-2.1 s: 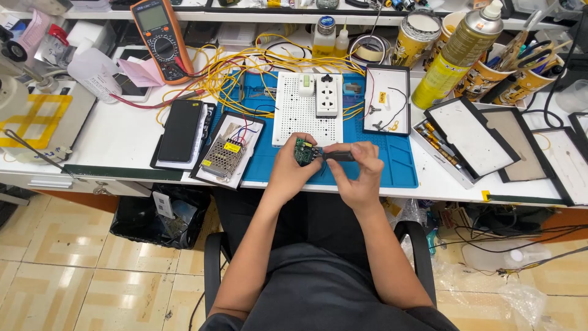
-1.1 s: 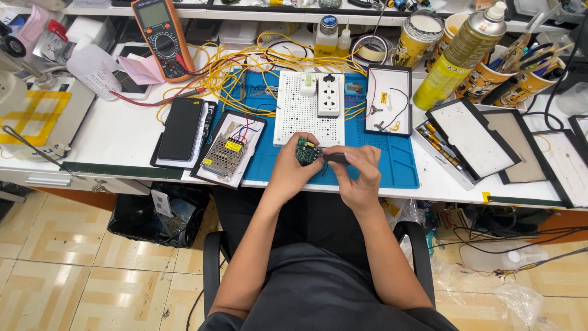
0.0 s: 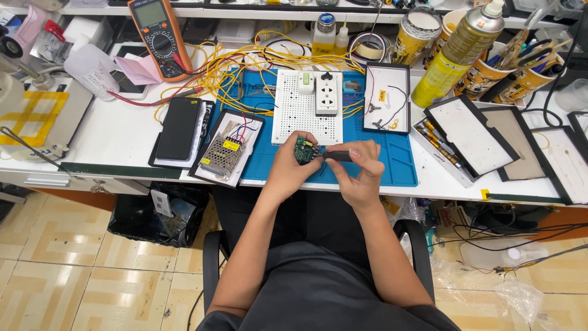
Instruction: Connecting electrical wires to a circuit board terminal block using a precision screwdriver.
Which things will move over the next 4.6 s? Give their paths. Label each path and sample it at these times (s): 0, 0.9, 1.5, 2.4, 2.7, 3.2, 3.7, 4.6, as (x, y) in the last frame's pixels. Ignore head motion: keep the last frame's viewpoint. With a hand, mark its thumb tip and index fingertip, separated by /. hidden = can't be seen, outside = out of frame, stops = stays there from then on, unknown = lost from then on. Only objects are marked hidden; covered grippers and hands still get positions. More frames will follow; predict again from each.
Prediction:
green circuit board with terminal block: (305, 151) (305, 151) (306, 152) (306, 151) (305, 151) (305, 150) (292, 149) (293, 149)
black precision screwdriver: (337, 155) (338, 155) (340, 155) (338, 154) (336, 157) (338, 155) (418, 119) (371, 121)
left hand: (317, 158)/(315, 142) (318, 158)/(314, 143) (320, 159)/(315, 143) (320, 160)/(315, 144) (318, 158)/(314, 143) (319, 158)/(314, 144) (310, 149)/(296, 136) (312, 149)/(298, 134)
right hand: (328, 156)/(348, 153) (327, 156)/(349, 150) (328, 156)/(350, 151) (328, 156)/(350, 151) (326, 158)/(346, 155) (328, 156)/(350, 153) (414, 123)/(429, 102) (367, 124)/(361, 118)

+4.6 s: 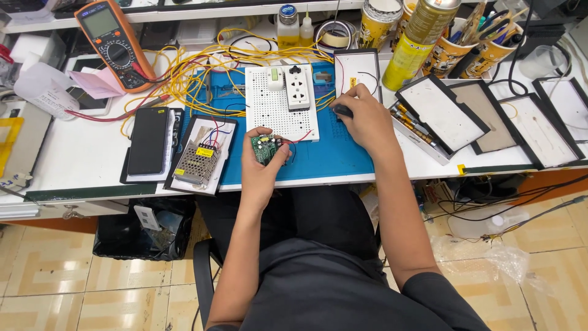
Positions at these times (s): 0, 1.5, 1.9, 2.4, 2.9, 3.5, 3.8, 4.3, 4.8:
black precision screwdriver: (343, 110) (406, 108) (352, 123) (321, 124) (348, 122) (320, 146) (320, 147) (322, 143) (319, 150)
thin red wire: (343, 74) (381, 141) (336, 131) (302, 137) (348, 161) stops
left hand: (286, 146)/(271, 133) (271, 144)/(265, 131) (270, 144)/(265, 129) (270, 142)/(265, 128) (252, 134)/(273, 131) (259, 136)/(279, 135) stops
right hand: (339, 114)/(333, 109) (383, 94)/(371, 90) (321, 135)/(314, 125) (303, 128)/(294, 116) (344, 116)/(332, 110) (323, 144)/(327, 139) (323, 145)/(327, 140) (317, 139)/(331, 142) (308, 144)/(322, 152)

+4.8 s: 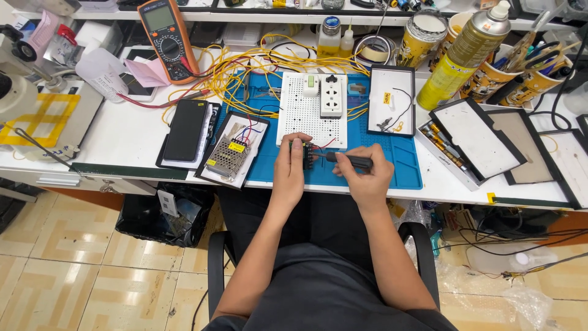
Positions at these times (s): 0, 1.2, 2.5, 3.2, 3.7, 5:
black precision screwdriver: (347, 160) (334, 151) (329, 147) (326, 150) (328, 146) (331, 148)
right hand: (338, 153)/(351, 162) (321, 149)/(351, 141) (319, 150)/(341, 136) (316, 152)/(335, 140) (321, 150)/(340, 133) (325, 151)/(345, 139)

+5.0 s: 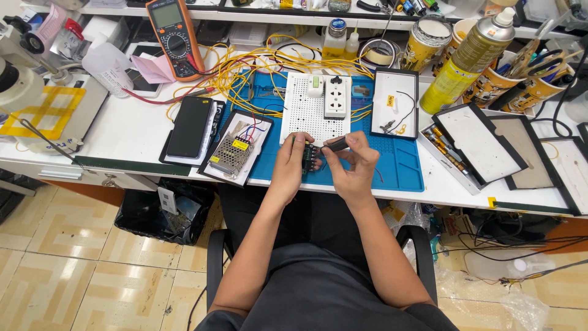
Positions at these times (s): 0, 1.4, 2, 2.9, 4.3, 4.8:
right hand: (329, 149)/(349, 138) (323, 151)/(347, 137) (324, 152)/(351, 140) (336, 150)/(356, 140) (334, 150)/(355, 132) (335, 151)/(360, 133)

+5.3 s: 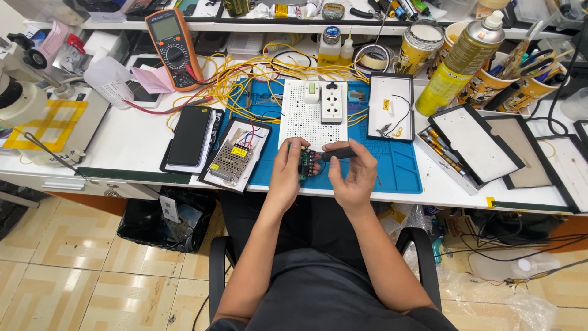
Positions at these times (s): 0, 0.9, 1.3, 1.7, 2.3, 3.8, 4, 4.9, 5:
green circuit board with terminal block: (306, 163) (306, 163) (306, 163) (306, 163) (306, 162) (292, 162) stops
black precision screwdriver: (338, 154) (338, 153) (339, 154) (339, 156) (338, 155) (330, 161) (327, 158) (366, 168) (360, 169)
thin red wire: (379, 179) (379, 179) (379, 179) (379, 179) (379, 179) hidden hidden (358, 190) (349, 183)
left hand: (296, 140)/(309, 147) (295, 140)/(309, 147) (296, 140)/(309, 147) (295, 140)/(309, 147) (295, 140)/(309, 148) (288, 147)/(291, 141) stops
right hand: (332, 156)/(351, 138) (331, 155)/(351, 139) (333, 155)/(354, 137) (332, 155)/(352, 137) (331, 157)/(358, 132) (329, 166)/(323, 159) (330, 163)/(325, 157) (344, 169)/(336, 171) (336, 173)/(329, 167)

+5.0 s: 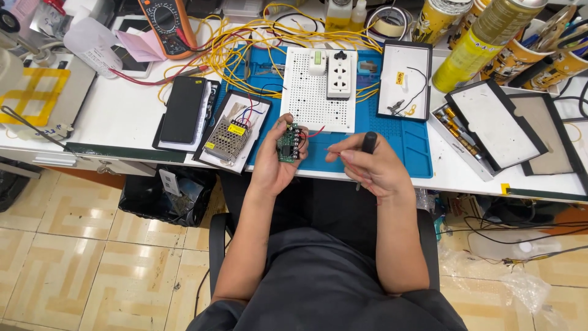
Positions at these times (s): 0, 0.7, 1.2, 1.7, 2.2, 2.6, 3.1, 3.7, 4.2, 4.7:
black precision screwdriver: (367, 152) (348, 146) (341, 151) (340, 151) (338, 153) (341, 148) (339, 148) (341, 149) (341, 153) (350, 179)
thin red wire: (354, 165) (361, 129) (355, 142) (355, 144) (355, 147) (358, 140) (359, 139) (356, 137) (352, 138) (349, 136)
right hand: (340, 155)/(333, 148) (326, 129)/(327, 128) (315, 135)/(317, 137) (317, 135)/(320, 137) (315, 135)/(318, 138) (312, 135)/(315, 136) (316, 136)/(318, 134) (318, 133)/(315, 132) (322, 134)/(319, 124) (340, 162)/(330, 154)

